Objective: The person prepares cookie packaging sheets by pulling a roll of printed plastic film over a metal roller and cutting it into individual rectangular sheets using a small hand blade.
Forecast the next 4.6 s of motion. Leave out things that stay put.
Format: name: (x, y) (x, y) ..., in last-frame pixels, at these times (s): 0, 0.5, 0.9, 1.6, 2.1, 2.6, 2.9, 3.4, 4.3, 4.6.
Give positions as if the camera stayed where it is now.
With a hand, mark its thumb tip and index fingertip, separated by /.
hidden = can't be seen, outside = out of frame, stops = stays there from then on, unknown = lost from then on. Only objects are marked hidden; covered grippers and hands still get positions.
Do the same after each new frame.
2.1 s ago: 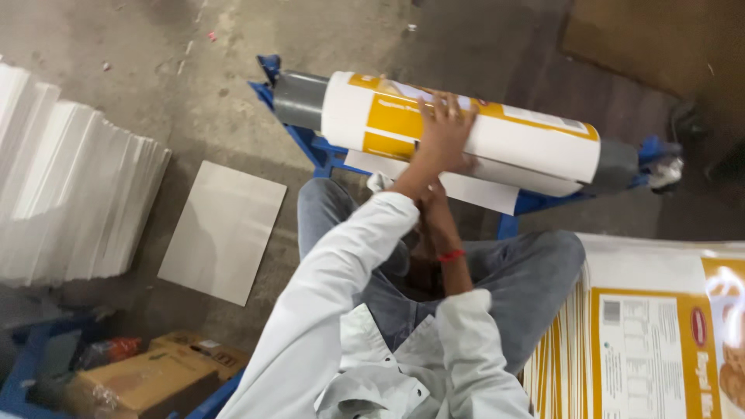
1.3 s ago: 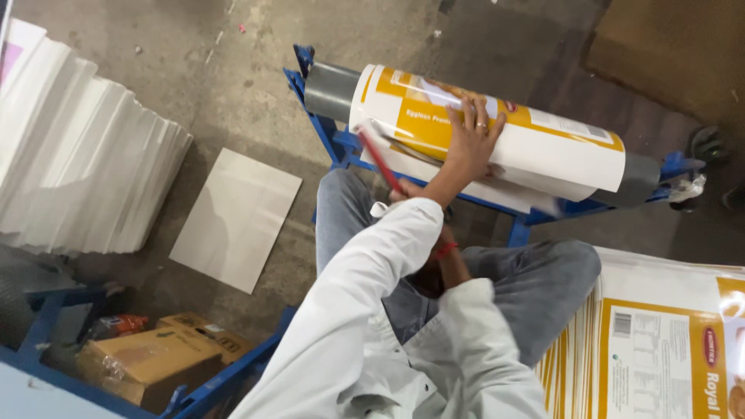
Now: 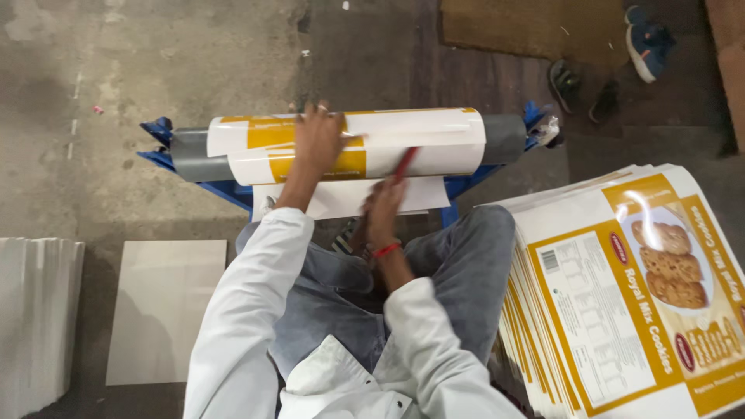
red blade with wooden handle: (383, 193) (333, 239) (448, 192) (272, 225) (419, 232) (463, 174) (301, 218) (376, 262) (328, 233) (411, 211)
bundle of cut cookie packaging sheets: (346, 125) (338, 115) (333, 114) (354, 131) (349, 89) (340, 125) (350, 132) (334, 113) (351, 137) (348, 132)
roll of printed film on grey roller: (353, 157) (352, 147) (342, 147) (358, 158) (351, 142) (345, 161) (357, 166) (341, 153) (357, 166) (353, 163)
left hand: (360, 141)/(338, 123) (342, 122)/(330, 116) (332, 113)/(325, 107) (374, 170)/(353, 119) (337, 102)/(333, 98) (334, 136)/(331, 112) (354, 155)/(345, 117) (333, 120)/(323, 111) (341, 149)/(340, 120) (363, 173)/(335, 124)
right hand: (390, 174)/(390, 176) (324, 238)/(319, 228) (450, 184)/(446, 192) (290, 234)/(289, 237) (414, 230)/(410, 235) (466, 161)/(459, 169) (315, 209)/(311, 214) (372, 255)/(366, 259) (323, 208)/(320, 208) (408, 195)/(404, 206)

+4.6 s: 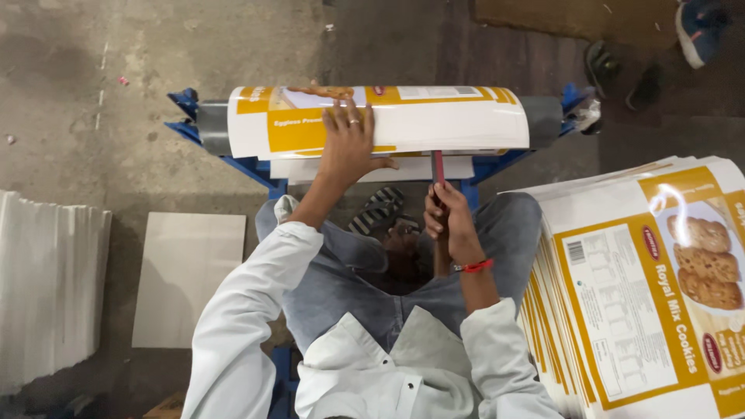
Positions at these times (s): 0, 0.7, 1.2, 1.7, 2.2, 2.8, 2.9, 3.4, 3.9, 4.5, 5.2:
red blade with wooden handle: (440, 204) (500, 180) (372, 189) (430, 215) (452, 221) (410, 191) (363, 205) (438, 214) (454, 239) (499, 173) (374, 222)
bundle of cut cookie packaging sheets: (378, 119) (370, 94) (402, 104) (371, 138) (364, 76) (390, 118) (396, 126) (395, 137) (373, 94) (362, 108) (349, 135)
roll of printed film on grey roller: (382, 151) (378, 129) (408, 133) (374, 158) (369, 126) (403, 150) (403, 150) (404, 154) (381, 143) (374, 142) (355, 159)
left hand: (391, 162)/(366, 111) (365, 103)/(359, 92) (384, 110)/(385, 86) (364, 153)/(361, 124) (353, 91)/(347, 86) (372, 121)/(368, 105) (376, 135)/(372, 119) (387, 167)/(369, 126) (362, 101)/(356, 99) (353, 122)/(345, 102) (342, 156)/(339, 121)
right hand: (438, 187)/(433, 198) (505, 169)/(496, 177) (364, 176)/(361, 184) (429, 197)/(423, 210) (453, 210)/(444, 218) (411, 175)/(404, 184) (359, 190)/(355, 201) (447, 195)/(440, 208) (457, 229)/(448, 237) (508, 157)/(498, 165) (370, 211)/(366, 218)

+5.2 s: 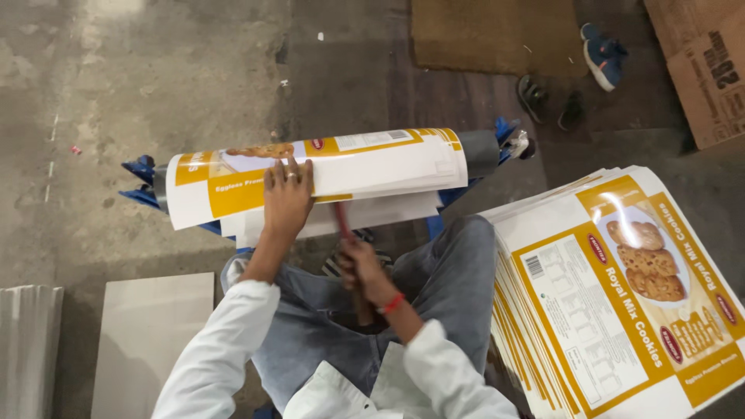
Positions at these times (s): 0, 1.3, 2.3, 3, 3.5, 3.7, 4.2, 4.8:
red blade with wooden handle: (350, 250) (361, 235) (463, 199) (391, 243) (418, 230) (455, 205) (353, 229) (411, 216)
bundle of cut cookie packaging sheets: (318, 170) (341, 158) (335, 128) (345, 157) (321, 122) (331, 131) (341, 149) (328, 119)
roll of printed film on grey roller: (326, 192) (348, 182) (342, 158) (353, 180) (336, 163) (338, 165) (350, 177) (341, 159)
left hand: (313, 190)/(306, 157) (333, 172)/(324, 142) (319, 140)/(318, 126) (327, 181)/(327, 154) (306, 132)/(304, 122) (314, 145)/(313, 128) (340, 176)/(325, 141) (316, 125)/(307, 121)
right hand: (345, 241)/(343, 247) (360, 214)/(354, 219) (466, 190)/(459, 201) (389, 228)/(387, 239) (416, 220)/(411, 232) (456, 195)/(447, 208) (347, 222)/(348, 235) (409, 200)/(405, 214)

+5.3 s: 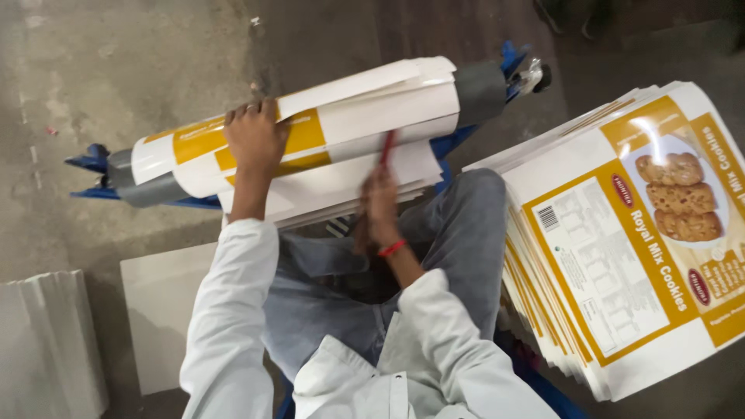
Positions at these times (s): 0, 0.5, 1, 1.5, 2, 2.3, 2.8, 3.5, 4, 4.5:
red blade with wooden handle: (377, 186) (380, 231) (413, 226) (333, 213) (358, 229) (356, 225) (368, 201) (359, 229) (424, 162) (360, 229)
bundle of cut cookie packaging sheets: (296, 106) (320, 137) (291, 102) (300, 116) (300, 129) (281, 88) (302, 123) (283, 112) (282, 102) (302, 136)
roll of printed film on grey roller: (314, 141) (330, 156) (313, 138) (323, 145) (324, 153) (310, 132) (323, 154) (318, 145) (309, 140) (321, 153)
left hand: (288, 119)/(269, 101) (307, 182)/(287, 144) (277, 112)/(265, 105) (288, 134)/(271, 112) (300, 174)/(266, 132) (262, 111)/(248, 97) (279, 143)/(261, 112) (270, 132)/(256, 113) (262, 124)/(246, 91) (272, 163)/(269, 134)
right hand: (376, 163)/(371, 170) (376, 202)/(375, 219) (410, 205)/(406, 218) (337, 182)/(328, 200) (356, 205)/(357, 221) (354, 204)/(354, 218) (372, 175)/(365, 187) (362, 209)/(361, 221) (429, 148)/(414, 163) (361, 201)/(359, 215)

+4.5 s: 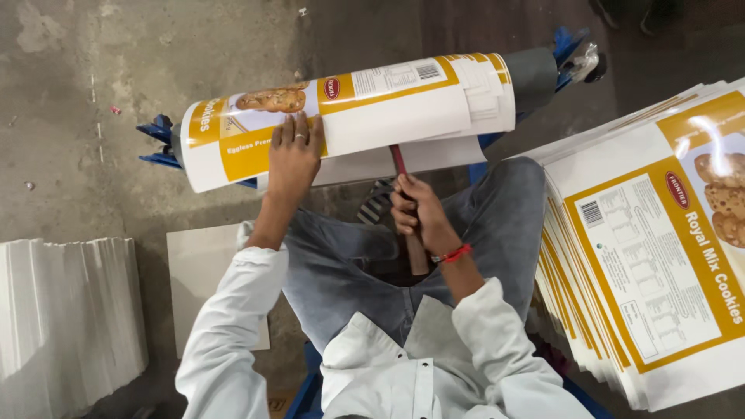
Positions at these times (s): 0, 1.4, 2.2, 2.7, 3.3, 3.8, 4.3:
red blade with wooden handle: (405, 196) (468, 327) stops
bundle of cut cookie packaging sheets: (346, 114) (355, 182) (378, 188) (335, 199) (294, 224) (271, 237) (208, 147)
left hand: (316, 140)/(315, 110) (343, 266)/(341, 238) (265, 216)/(254, 201) (270, 269)/(269, 248) (217, 279)/(223, 262) (176, 311)/(182, 288) (250, 242)/(238, 231)
right hand: (401, 176)/(399, 191) (495, 165)/(492, 150) (518, 221)/(512, 211) (408, 309)/(408, 285) (392, 172)/(387, 180) (382, 195)/(381, 176) (457, 41)/(487, 2)

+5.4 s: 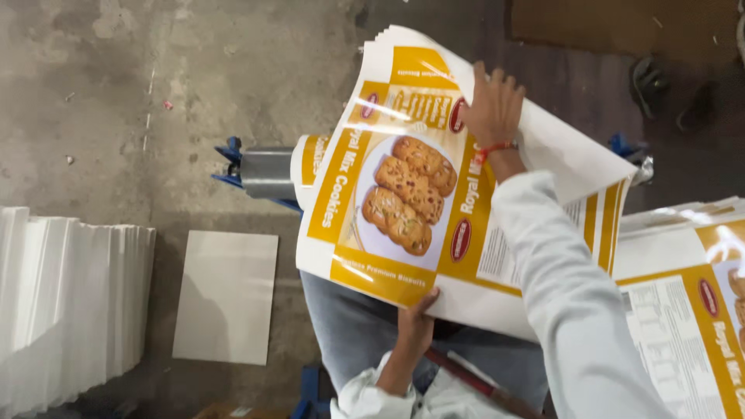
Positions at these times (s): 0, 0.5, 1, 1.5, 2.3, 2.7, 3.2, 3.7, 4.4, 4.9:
bundle of cut cookie packaging sheets: (466, 192) (488, 147) (464, 235) (450, 255) (444, 265) (450, 260) (454, 263) (455, 249) (440, 229) (441, 242)
left hand: (434, 287)/(425, 264) (439, 175)/(409, 137) (346, 131)/(338, 131) (315, 264)/(299, 265) (289, 362)/(300, 355) (319, 365)/(326, 319) (333, 378)/(340, 329) (329, 315)/(315, 302) (338, 119)/(316, 118) (346, 146)/(331, 114)
right hand: (462, 100)/(479, 56) (517, 198)/(528, 189) (526, 316)/(532, 314) (564, 270)/(568, 266) (349, 377)/(361, 358) (351, 387)/(362, 362) (350, 376)/(361, 354) (334, 365)/(348, 343) (405, 130)/(409, 98) (345, 130)/(341, 108)

